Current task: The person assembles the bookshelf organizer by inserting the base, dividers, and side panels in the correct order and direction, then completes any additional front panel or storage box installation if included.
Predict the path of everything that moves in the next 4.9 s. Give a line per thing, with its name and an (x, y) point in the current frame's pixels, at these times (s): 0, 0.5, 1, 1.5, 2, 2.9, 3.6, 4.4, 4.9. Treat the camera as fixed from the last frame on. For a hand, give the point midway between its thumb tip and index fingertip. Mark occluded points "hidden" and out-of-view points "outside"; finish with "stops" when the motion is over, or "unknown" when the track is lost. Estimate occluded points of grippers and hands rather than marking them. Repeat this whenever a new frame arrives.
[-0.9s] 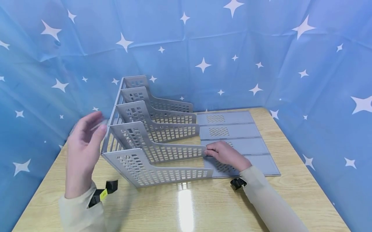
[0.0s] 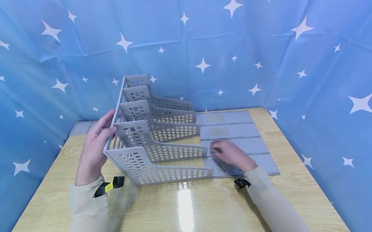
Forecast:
right hand: (216, 155) (222, 158) (210, 132) (205, 134) (207, 139) unknown

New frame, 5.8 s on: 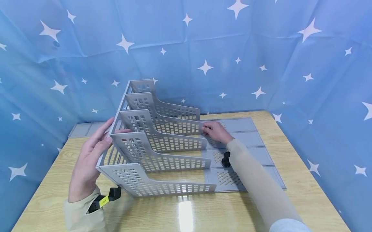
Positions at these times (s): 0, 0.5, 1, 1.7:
right hand: (208, 131) (209, 118) (201, 121) (203, 121)

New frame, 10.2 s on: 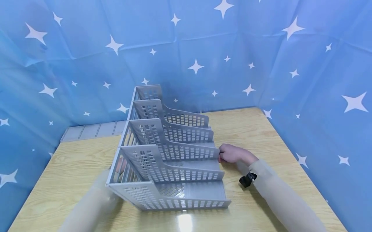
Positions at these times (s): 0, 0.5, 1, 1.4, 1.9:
gray file organizer frame with perforated dividers: (163, 150) (163, 154) (163, 154) (163, 158) (161, 158)
right hand: (226, 159) (221, 144) (221, 146) (221, 150) (223, 138)

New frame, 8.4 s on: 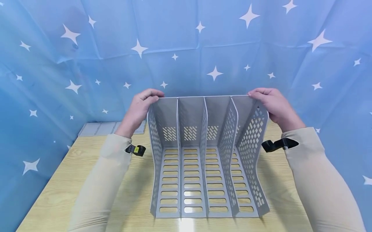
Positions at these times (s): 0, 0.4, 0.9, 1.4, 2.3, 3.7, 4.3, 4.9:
gray file organizer frame with perforated dividers: (204, 156) (204, 156) (205, 156) (205, 156) (206, 148) (228, 144) (231, 141) (230, 141)
large gray grooved back panel: (204, 122) (205, 123) (205, 123) (205, 123) (210, 117) (254, 129) (263, 132) (265, 133)
left hand: (166, 96) (186, 101) (185, 102) (185, 103) (167, 102) (188, 153) (191, 146) (149, 135)
right hand: (251, 94) (244, 95) (243, 96) (251, 97) (260, 93) (284, 117) (282, 120) (276, 111)

